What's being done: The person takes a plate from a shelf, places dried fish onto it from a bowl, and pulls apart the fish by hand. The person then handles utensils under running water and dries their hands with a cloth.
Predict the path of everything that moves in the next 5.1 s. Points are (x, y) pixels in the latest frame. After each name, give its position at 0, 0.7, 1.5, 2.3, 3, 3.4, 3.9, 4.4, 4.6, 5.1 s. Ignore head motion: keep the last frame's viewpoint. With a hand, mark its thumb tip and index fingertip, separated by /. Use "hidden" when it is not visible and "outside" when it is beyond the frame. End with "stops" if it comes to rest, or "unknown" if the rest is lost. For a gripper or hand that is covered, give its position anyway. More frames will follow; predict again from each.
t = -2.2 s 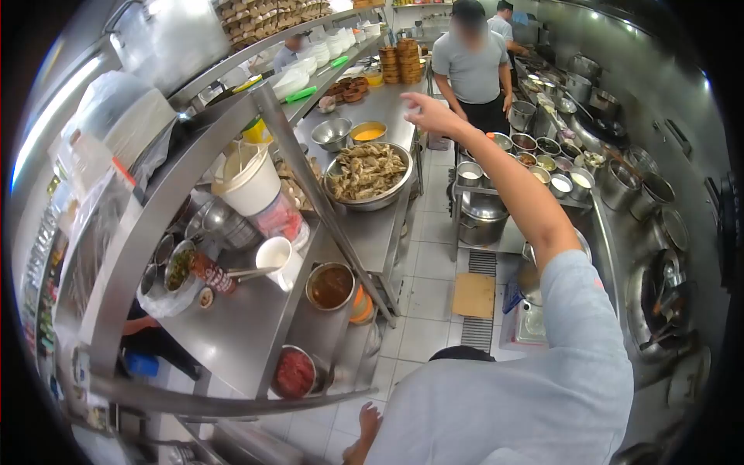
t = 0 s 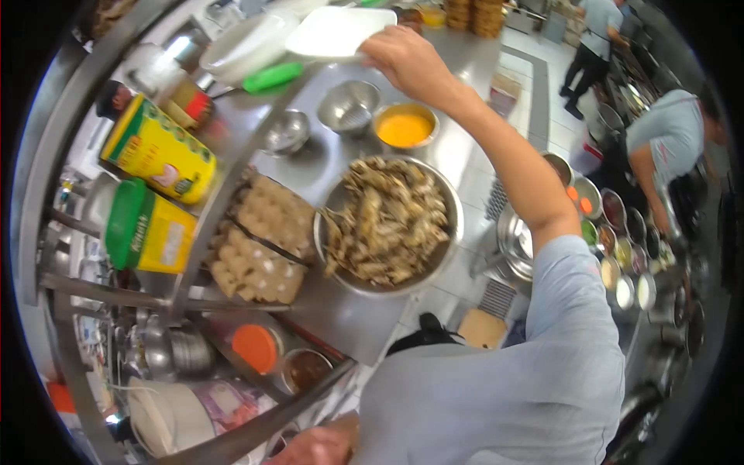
white square plate: (339, 33) (397, 370) (384, 356) (377, 343) (375, 357) (377, 355) (410, 324) (391, 318) (386, 322) (376, 327)
whole dried fish: hidden hidden (425, 217) (425, 217) (415, 218) (431, 221) (430, 268) (386, 334) (377, 336) (373, 334)
left hand: (308, 430)/(306, 438) (380, 379)/(391, 358) (375, 385)/(356, 357) (370, 372)/(350, 341) (367, 386)/(342, 354) (368, 384)/(346, 353) (396, 349)/(380, 318) (384, 352)/(365, 321) (378, 355)/(360, 325) (368, 358)/(353, 332)
right hand: (375, 58)/(372, 55) (430, 393)/(422, 391) (418, 204)/(424, 182) (440, 267)/(438, 249) (429, 239)/(436, 207) (448, 226)/(462, 198) (458, 281)/(469, 246) (428, 329)/(422, 297) (419, 314)/(413, 287) (419, 283)/(410, 261)

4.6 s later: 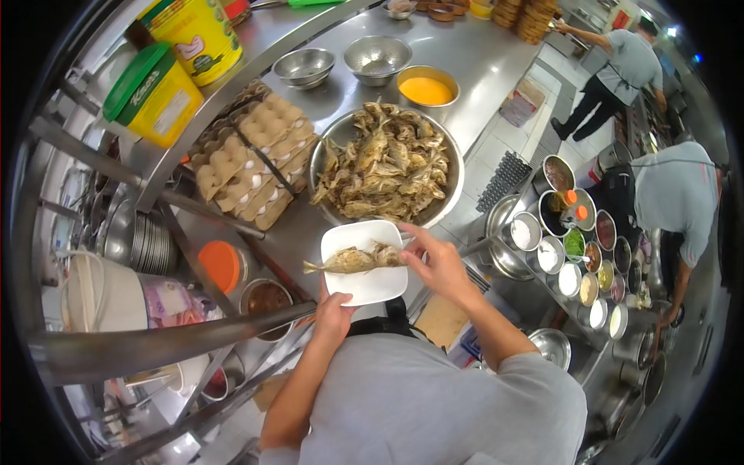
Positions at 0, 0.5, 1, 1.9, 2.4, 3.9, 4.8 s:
white square plate: (364, 263) (351, 266) (365, 279) (363, 289) (371, 290) (371, 301) (378, 301)
whole dried fish: (358, 260) (350, 268) (368, 281) (367, 289) (376, 290) (374, 303) (382, 302)
left hand: (348, 295)/(336, 259) (336, 295)/(327, 266) (343, 298)/(334, 272) (342, 314)/(334, 282) (351, 314)/(344, 282) (350, 325)/(341, 293) (356, 324)/(347, 289)
right hand: (405, 254)/(404, 224) (411, 223)/(408, 198) (432, 163)/(433, 136) (491, 140)/(502, 116) (458, 152)/(463, 125) (435, 136)/(428, 119) (432, 128)/(422, 107)

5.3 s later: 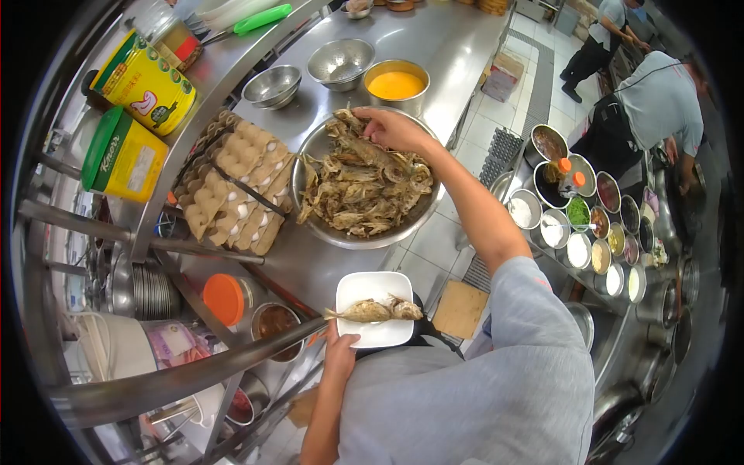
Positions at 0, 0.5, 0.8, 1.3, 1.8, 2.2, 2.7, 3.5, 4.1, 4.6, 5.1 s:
white square plate: (374, 309) (373, 308) (370, 311) (370, 314) (372, 314) (378, 309) (381, 306) (318, 437) outside outside outside
whole dried fish: (374, 310) (373, 310) (370, 312) (370, 314) (371, 314) (377, 310) (381, 309) (326, 413) outside outside outside
golden dried fish: hidden hidden hidden hidden hidden hidden (373, 150) (318, 461) outside outside outside
left hand: (355, 336)/(341, 304) (353, 335)/(341, 304) (353, 338)/(339, 305) (352, 342)/(340, 310) (355, 340)/(341, 310) (358, 336)/(346, 304) (359, 334)/(344, 302) (317, 446)/(289, 423) outside outside outside
right hand: (377, 132)/(360, 112) (390, 148)/(376, 149) (389, 164)/(371, 165) (395, 165)/(369, 169) (425, 139)/(406, 133) (428, 161)/(414, 160) (386, 140)/(381, 114) (251, 354)/(204, 323) outside outside outside

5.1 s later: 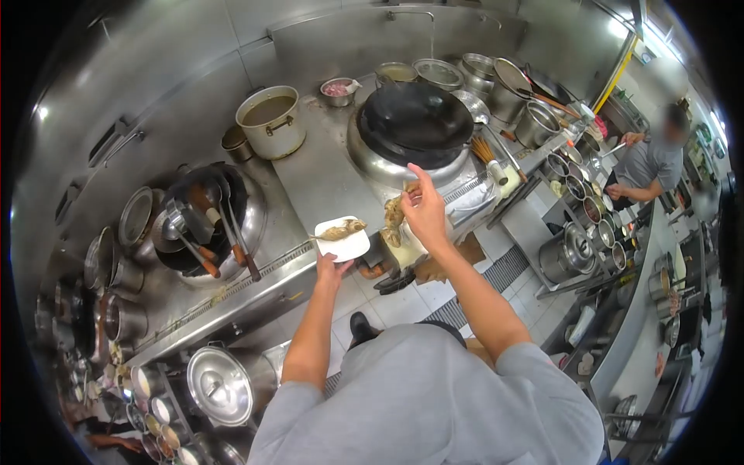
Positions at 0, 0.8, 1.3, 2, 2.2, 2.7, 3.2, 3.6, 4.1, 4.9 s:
white square plate: (342, 238) (326, 216) stops
whole dried fish: (338, 232) (332, 220) (329, 212) stops
golden dried fish: (394, 216) (333, 172) (319, 179) (318, 167) (328, 150) (406, 173) (423, 174) (366, 196) (343, 209) (329, 185)
dried fish head: hidden hidden hidden (299, 197) (283, 203) (319, 165) hidden hidden hidden hidden
left hand: (337, 254)/(330, 241) (322, 202)/(326, 200) (316, 202)/(318, 200) (293, 194)/(299, 195) (280, 199)/(287, 201) (318, 157)/(315, 160) (308, 107)/(304, 108) (298, 242)/(294, 238) (309, 232)/(308, 237) (313, 172)/(311, 170)
right hand: (406, 193)/(413, 164) (341, 145)/(344, 121) (325, 154)/(326, 133) (335, 150)/(346, 134) (348, 137)/(361, 123) (421, 164)/(432, 150) (439, 167)/(451, 154) (378, 180)/(383, 166) (352, 194)/(356, 181) (343, 182)/(341, 169)

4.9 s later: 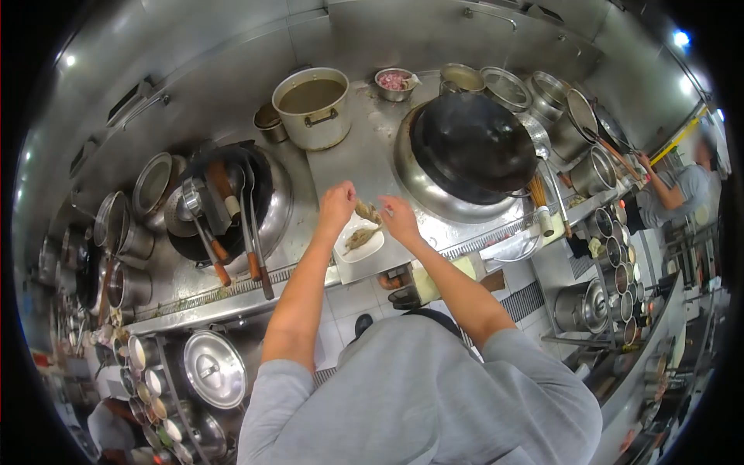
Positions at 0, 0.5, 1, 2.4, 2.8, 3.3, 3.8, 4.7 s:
golden dried fish: (367, 212) (365, 211) (374, 196) (410, 194) (468, 237) (473, 230) (402, 239) (414, 256)
left hand: (351, 193)/(350, 191) (360, 185)/(358, 183) (339, 215)/(338, 208) (366, 242)/(362, 234) (377, 210)/(372, 203) (369, 167)/(361, 160) (338, 262)/(336, 256) (405, 247)/(403, 243)
right hand: (383, 210)/(384, 194) (362, 194)/(363, 181) (391, 172)/(391, 172) (423, 178)/(425, 175) (478, 227)/(479, 225) (485, 220)/(484, 219) (418, 216)/(417, 218) (417, 228)/(417, 230)

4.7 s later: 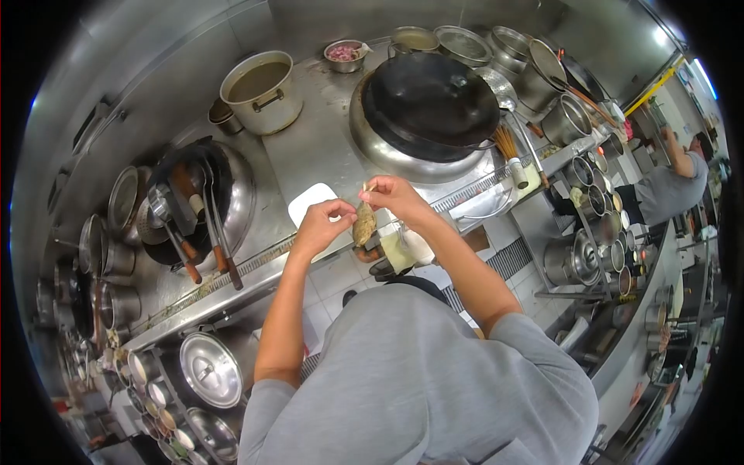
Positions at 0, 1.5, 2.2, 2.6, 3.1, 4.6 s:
golden dried fish: (364, 222) (364, 215) (370, 209) (383, 204) (422, 178) (380, 153)
left hand: (354, 215)/(352, 211) (343, 210)/(349, 206) (348, 211)/(345, 206) (362, 207)/(356, 200) (329, 140)/(321, 137) (337, 188)/(334, 176)
right hand: (362, 192)/(363, 195) (370, 193)/(369, 191) (382, 186)/(379, 186) (400, 179)/(397, 178) (438, 161)/(435, 162) (372, 138)/(383, 131)

